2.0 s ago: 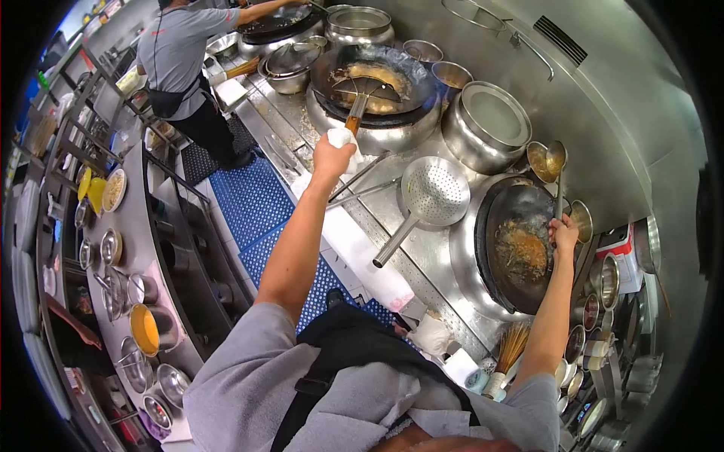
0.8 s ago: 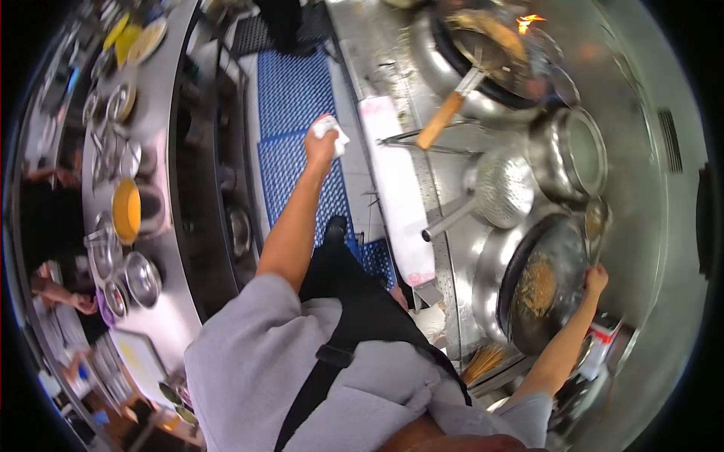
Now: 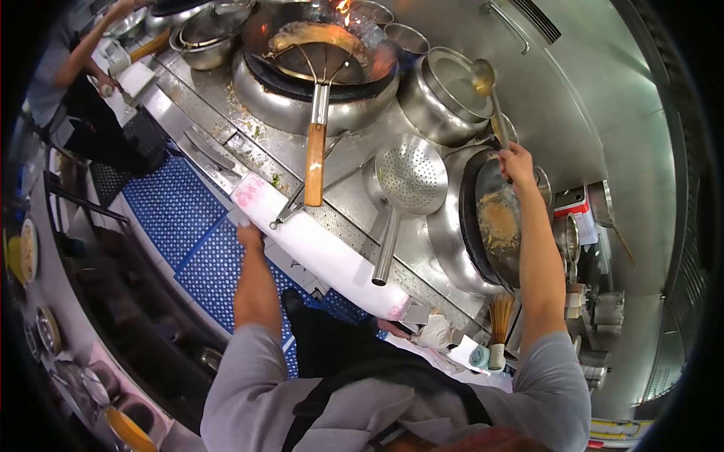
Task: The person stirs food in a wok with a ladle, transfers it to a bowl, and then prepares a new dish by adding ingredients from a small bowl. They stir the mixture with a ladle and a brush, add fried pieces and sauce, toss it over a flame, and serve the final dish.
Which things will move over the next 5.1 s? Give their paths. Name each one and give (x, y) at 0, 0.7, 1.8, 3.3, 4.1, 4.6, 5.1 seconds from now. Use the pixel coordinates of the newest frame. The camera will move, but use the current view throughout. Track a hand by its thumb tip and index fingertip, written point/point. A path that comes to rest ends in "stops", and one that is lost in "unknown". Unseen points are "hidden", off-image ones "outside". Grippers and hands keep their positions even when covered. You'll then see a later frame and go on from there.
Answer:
long steel ladle: (483, 77) (537, 184) (527, 121) (543, 258) (544, 248) (545, 252) (542, 246)
white cloth: (240, 219) (400, 300) (397, 317) hidden hidden hidden hidden
bamboo wok brush: (499, 325) (499, 325) hidden (513, 247) (511, 234) (510, 241) (557, 209)
left hand: (252, 215)/(249, 217) (424, 306)/(413, 290) (409, 341)/(404, 320) (502, 306)/(509, 283) (507, 315)/(503, 291) (506, 318)/(507, 295) (494, 304)/(487, 303)
right hand: (501, 150)/(501, 145) (562, 277)/(556, 273) (556, 202)/(552, 202) (539, 274)/(539, 263) (538, 261)/(540, 249) (535, 270)/(537, 258) (563, 252)/(570, 240)

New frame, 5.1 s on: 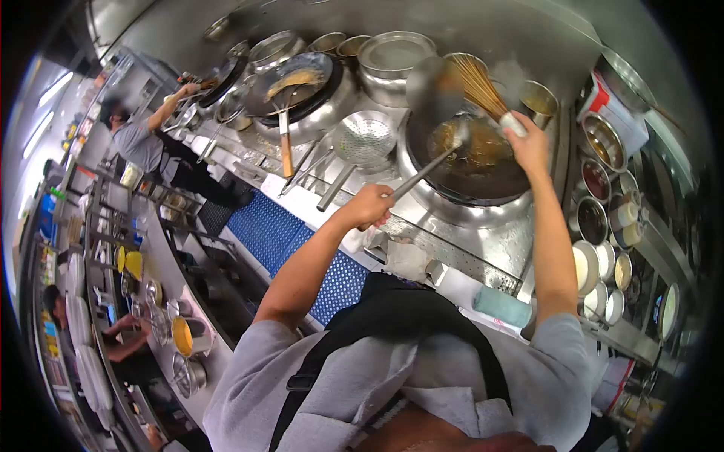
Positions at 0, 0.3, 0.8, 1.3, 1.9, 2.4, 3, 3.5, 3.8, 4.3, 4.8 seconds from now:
long steel ladle: (462, 136) (448, 136) (443, 139) (436, 111) (442, 119) (522, 223) (540, 206) (543, 199) stops
bamboo wok brush: (486, 95) (470, 125) (465, 145) (502, 138) (470, 96) (463, 139) (457, 167) (466, 140) (469, 127) (445, 126) (458, 133)
perforated steel strainer: (364, 139) (364, 139) (364, 139) (364, 139) (364, 139) (364, 139) (364, 139) (364, 139) (364, 139) (371, 114) (370, 114)
left hand: (390, 200)/(393, 204) (399, 211)/(398, 214) (395, 195)/(406, 202) (352, 224)/(351, 209) (363, 249)/(366, 229) (429, 265)/(442, 247) (493, 302)/(508, 281) unknown
right hand: (504, 132)/(511, 115) (497, 151)/(501, 134) (489, 164)/(491, 147) (527, 146)/(529, 130) (506, 130)/(510, 112) (484, 147)/(486, 138) (483, 171)/(483, 162) unknown

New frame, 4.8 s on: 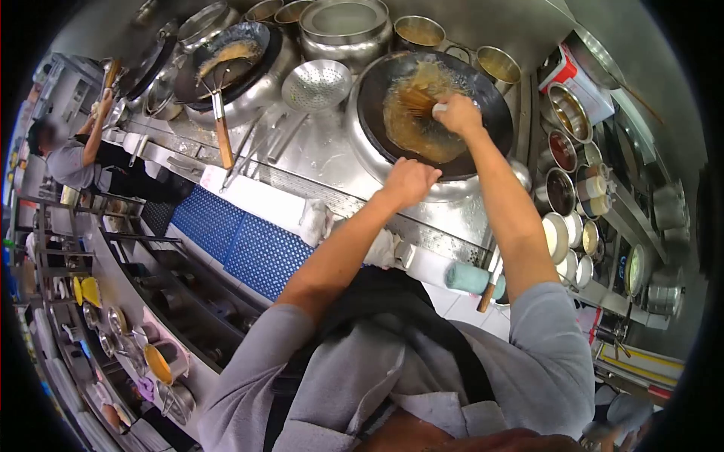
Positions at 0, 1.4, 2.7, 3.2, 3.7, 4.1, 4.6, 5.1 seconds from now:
bamboo wok brush: (422, 105) (439, 139) (436, 108) (402, 89) (469, 102) (458, 109) (433, 148) (421, 93)
left hand: (436, 173)/(425, 179) (438, 183)/(427, 189) (384, 236)/(388, 224) (374, 252)/(375, 242) (374, 253)/(376, 243) (368, 259)/(367, 250) (424, 194)/(424, 184) (442, 186)/(428, 190)
right hand: (441, 114)/(444, 106) (471, 147)/(469, 133) (460, 118)/(459, 107) (422, 104)/(426, 96) (488, 115)/(487, 109) (474, 122)/(471, 108) (469, 163)/(464, 147) (445, 101)/(445, 93)

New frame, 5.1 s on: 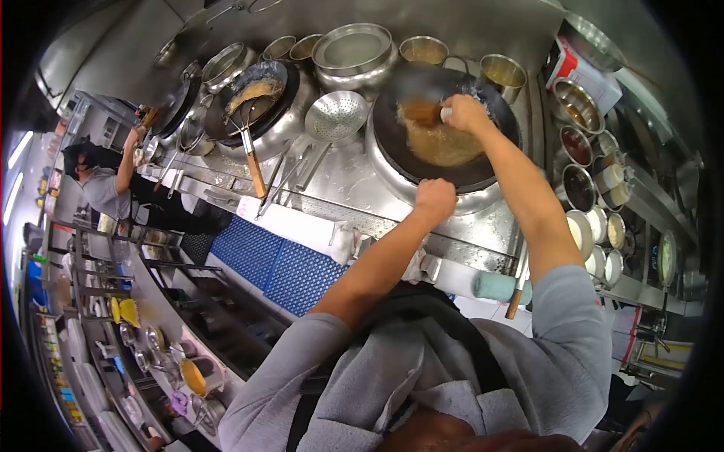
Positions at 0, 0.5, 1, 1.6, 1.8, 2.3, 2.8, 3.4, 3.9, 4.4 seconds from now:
bamboo wok brush: (427, 112) (523, 101) (539, 189) (512, 196) (520, 192) (521, 71) (472, 59) (492, 74) (501, 74) (515, 93)
black wok with loop handles: (446, 129) (446, 135) (438, 142) (398, 109) (380, 99) (419, 130) (441, 127) (442, 131) stops
left hand: (457, 196)/(445, 202) (451, 214)/(436, 215) (434, 233)/(415, 238) (404, 193)/(397, 214) (411, 144)/(408, 168) (436, 215)/(426, 219) (451, 197)/(440, 197) (453, 191)/(441, 195) (453, 192)/(442, 193) (449, 200)/(439, 204)
right hand: (450, 116)/(449, 108) (533, 160)/(546, 143) (531, 235)/(542, 224) (516, 241)/(530, 231) (522, 236)/(536, 228) (533, 119)/(540, 103) (484, 70)/(496, 50) (490, 106)/(492, 90) (509, 107)/(508, 95) (518, 131)/(529, 109)

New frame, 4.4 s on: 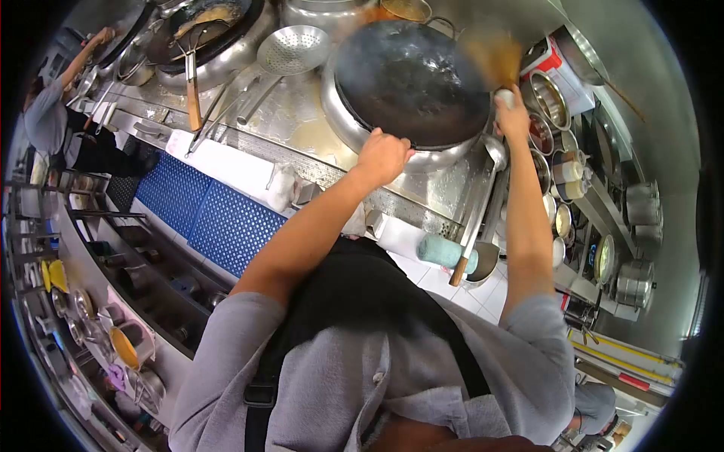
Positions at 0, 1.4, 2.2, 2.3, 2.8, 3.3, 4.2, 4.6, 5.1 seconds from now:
long steel ladle: (496, 151) (559, 103) (433, 69) (406, 62) hidden hidden hidden hidden hidden
bamboo wok brush: (499, 68) (456, 200) (456, 200) (456, 200) hidden hidden hidden hidden hidden
small steel bowl of chopped vegetables: (194, 420) (194, 420) (194, 420) (194, 420) (195, 416) (216, 435) outside outside outside
left hand: (412, 155)/(399, 157) (378, 191)/(379, 186) (225, 325)/(229, 321) (211, 353)/(212, 347) (205, 422)/(214, 420) (235, 443)/(240, 441) outside/(368, 448) outside outside
right hand: (495, 103)/(511, 87) (557, 148)/(555, 147) (482, 157)/(482, 144) (454, 163)/(456, 145) (294, 166)/(287, 150) (189, 343)/(184, 346) outside outside outside

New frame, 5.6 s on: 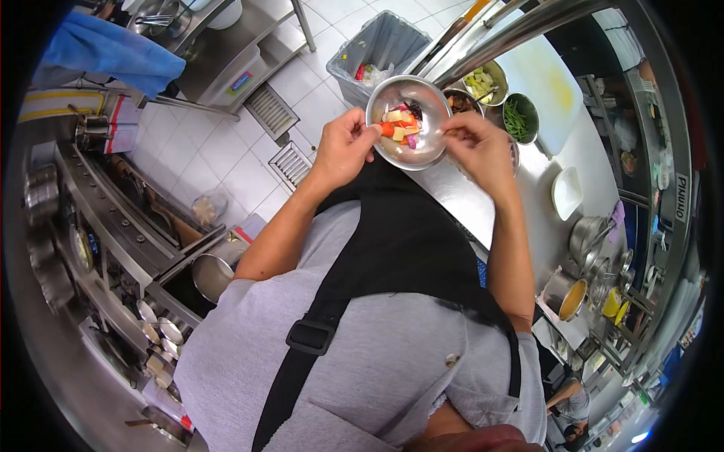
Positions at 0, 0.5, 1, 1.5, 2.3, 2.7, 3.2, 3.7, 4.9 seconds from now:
small steel bowl of chopped vegetables: (408, 122) (432, 129) (439, 136) (439, 138) (455, 140) (453, 136) (455, 133) (415, 110) (434, 128)
pinch of brown fried pieces: (447, 132) (423, 152) (429, 156) (434, 158) (449, 164) (451, 160) (453, 156) (413, 136) (422, 151)
left hand: (379, 127)/(367, 139) (400, 134)/(384, 145) (406, 137)/(392, 144) (408, 136)/(392, 145) (416, 137)/(409, 146) (419, 136)/(410, 145) (422, 132)/(407, 142) (378, 119)/(370, 129) (386, 134)/(376, 143)
right hand: (446, 143)/(444, 129) (429, 137)/(432, 129) (437, 139)/(440, 135) (451, 141)/(453, 137) (473, 152)/(477, 145) (466, 149)/(464, 142) (479, 145)/(479, 139) (531, 178)/(537, 176) (471, 85)/(467, 72)

